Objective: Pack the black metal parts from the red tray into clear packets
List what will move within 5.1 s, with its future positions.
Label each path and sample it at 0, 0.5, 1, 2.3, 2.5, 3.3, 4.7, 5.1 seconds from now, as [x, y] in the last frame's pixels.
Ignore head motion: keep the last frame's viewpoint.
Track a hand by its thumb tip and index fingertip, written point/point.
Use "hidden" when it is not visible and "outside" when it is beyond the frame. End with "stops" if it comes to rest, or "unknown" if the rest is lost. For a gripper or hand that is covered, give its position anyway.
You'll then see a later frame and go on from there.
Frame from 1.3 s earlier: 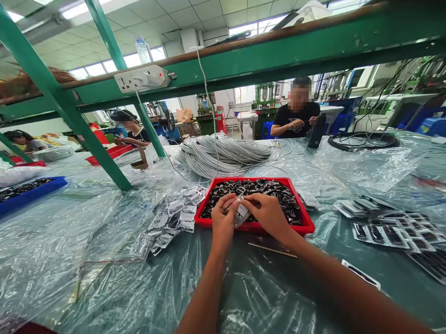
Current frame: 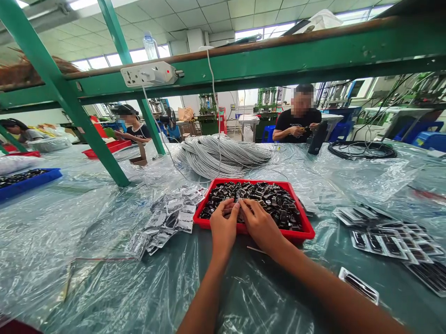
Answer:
clear packet with white card: [238, 212] [237, 208] [234, 202] [196, 201] [197, 209] [204, 283] stops
clear packet with white card: [359, 286] [359, 286] [359, 286] [359, 286] [359, 286] [357, 290] [280, 287] [282, 284]
thin wooden stick: [275, 254] [275, 254] [275, 254] [275, 254] [275, 254] outside [300, 266] [314, 269]
left hand: [239, 204]/[236, 201] [240, 206]/[237, 200] [227, 200]/[225, 200] [192, 197]/[191, 197] [169, 206]/[158, 200] [376, 320]/[359, 294] [287, 299]/[276, 275] [290, 300]/[275, 274]
right hand: [246, 212]/[234, 200] [242, 207]/[239, 205] [246, 201]/[247, 194] [251, 201]/[245, 192] [254, 234]/[253, 236] outside [273, 247]/[277, 279] [291, 250]/[305, 283]

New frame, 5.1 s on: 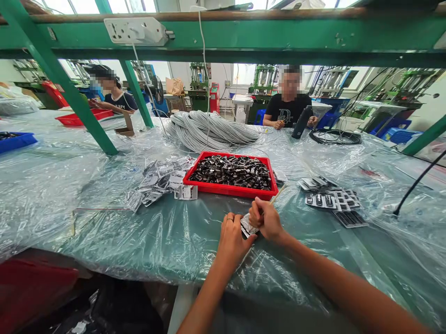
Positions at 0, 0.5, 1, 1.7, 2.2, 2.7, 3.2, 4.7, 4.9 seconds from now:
clear packet with white card: [249, 225] [250, 225] [249, 226] [255, 222] [254, 224] [254, 223] [229, 207] [214, 174] [216, 173]
thin wooden stick: [267, 204] [267, 198] [264, 200] [276, 194] [269, 196] [278, 202] [260, 216] [266, 210] [266, 210]
left hand: [253, 235]/[245, 221] [253, 229]/[246, 221] [252, 229]/[246, 222] [258, 227]/[250, 218] [255, 228]/[251, 220] [257, 229]/[251, 216] [226, 198]/[227, 195] [215, 167]/[210, 167] [218, 167]/[214, 167]
right hand: [256, 198]/[262, 218] [251, 191]/[253, 209] [250, 193]/[253, 210] [266, 184]/[267, 201] [255, 189]/[258, 207] [266, 192]/[273, 210] [257, 205]/[249, 201] [219, 175]/[213, 166] [220, 173]/[214, 164]

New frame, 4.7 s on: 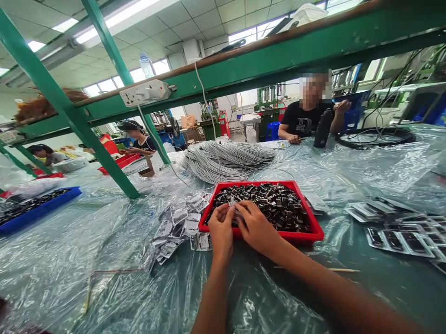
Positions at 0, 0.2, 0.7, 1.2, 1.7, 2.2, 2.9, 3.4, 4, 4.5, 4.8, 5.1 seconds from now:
clear packet with white card: [233, 215] [235, 214] [226, 206] [241, 198] [240, 209] [200, 206] [193, 232] [184, 260] stops
clear packet with white card: hidden hidden hidden hidden hidden hidden hidden hidden [330, 293] [285, 290] [290, 295] [281, 303]
clear packet with white card: hidden hidden hidden hidden hidden hidden hidden hidden hidden [329, 263] [348, 269] [348, 269]
thin wooden stick: [316, 268] [316, 268] [316, 268] [316, 268] [316, 268] [316, 268] [352, 280] [372, 296] [398, 317] [351, 281] [338, 293] [290, 269]
left hand: [233, 206]/[228, 205] [237, 207]/[232, 205] [222, 203]/[218, 204] [233, 204]/[235, 205] [238, 209]/[238, 214] [201, 203]/[200, 205] [188, 211]/[177, 205] [203, 207]/[196, 200] [225, 208]/[222, 201] [273, 297]/[264, 267] [291, 319]/[276, 288] [291, 319]/[273, 293]
right hand: [240, 216]/[231, 205] [241, 213]/[232, 203] [249, 203]/[241, 198] [242, 203]/[242, 205] [236, 216]/[248, 213] [244, 209]/[238, 194] [333, 280]/[325, 283] unknown

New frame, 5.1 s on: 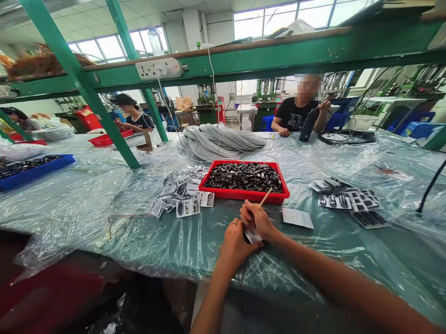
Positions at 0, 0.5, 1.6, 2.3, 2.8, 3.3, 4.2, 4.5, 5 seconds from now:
clear packet with white card: [253, 235] [250, 235] [261, 229] [260, 227] [236, 194] [229, 180] [224, 176] [228, 178] [227, 167]
thin wooden stick: [261, 204] [266, 211] [275, 202] [278, 208] [255, 220] stops
left hand: [258, 242]/[249, 230] [257, 239]/[250, 231] [262, 239]/[254, 227] [261, 236]/[255, 224] [232, 187]/[232, 188] [228, 172]/[226, 170] [225, 174]/[222, 168] [225, 175]/[223, 170] [220, 170]/[218, 169]
right hand: [245, 199]/[252, 217] [248, 214]/[261, 228] [262, 196]/[272, 210] [267, 204]/[276, 216] [259, 199]/[245, 193] [228, 173]/[227, 176] [227, 177]/[222, 172] [231, 176]/[227, 175] [227, 172]/[226, 170]

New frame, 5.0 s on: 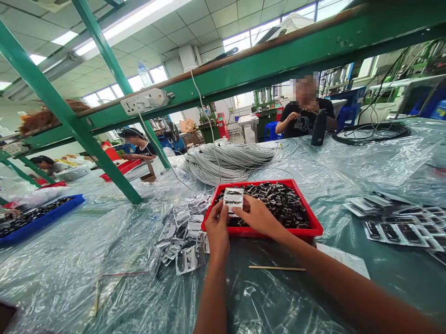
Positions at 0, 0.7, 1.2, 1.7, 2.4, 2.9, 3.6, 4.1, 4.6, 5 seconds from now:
clear packet with white card: [233, 201] [233, 201] [229, 211] [206, 241] [156, 304] stops
clear packet with white card: [345, 262] [345, 262] [345, 262] [345, 262] [335, 264] [286, 277] [291, 273] [289, 277] [286, 278] [284, 281]
thin wooden stick: [280, 268] [280, 268] [280, 268] [280, 268] outside [298, 247] [294, 252] [300, 239] [302, 238] [291, 245]
left hand: [225, 205]/[223, 201] [227, 207]/[224, 203] [224, 211]/[224, 205] [178, 219]/[173, 211] [329, 279]/[332, 261] [284, 296]/[274, 268] [292, 290]/[277, 270] [300, 295]/[279, 268] [295, 290]/[281, 275] [294, 288]/[282, 273]
right hand: [235, 206]/[234, 201] [233, 206]/[240, 203] [233, 214]/[234, 217] [252, 245]/[252, 248] [430, 297]/[398, 302] [284, 231]/[292, 263] [270, 244]/[280, 275] [281, 228]/[291, 253] [282, 228]/[290, 253] [272, 235]/[282, 261]

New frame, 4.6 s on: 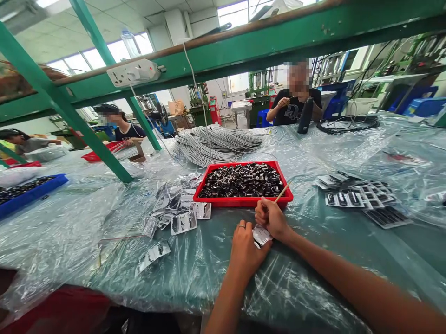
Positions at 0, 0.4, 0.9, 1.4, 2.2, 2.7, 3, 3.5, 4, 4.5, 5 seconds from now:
clear packet with white card: [261, 236] [259, 238] [263, 234] [264, 234] [244, 234] [227, 183] [225, 188] [221, 184] [222, 182] [219, 181] [224, 172]
thin wooden stick: [275, 202] [265, 207] [279, 201] [274, 204] [268, 219] [251, 218] stops
left hand: [267, 242]/[258, 233] [266, 241]/[258, 232] [266, 241]/[256, 232] [271, 238]/[263, 230] [240, 223]/[241, 222] [226, 174]/[221, 172] [223, 178]/[220, 174] [218, 183]/[215, 176] [223, 181]/[220, 175] [215, 180]/[212, 178] [219, 178]/[221, 179]
right hand: [260, 196]/[265, 215] [251, 201]/[258, 220] [261, 200]/[270, 215] [259, 197]/[266, 213] [269, 219]/[265, 223] [232, 182]/[223, 173] [223, 179]/[223, 179] [240, 169]/[235, 165] [226, 185]/[221, 181] [234, 172]/[234, 167] [224, 178]/[226, 181]

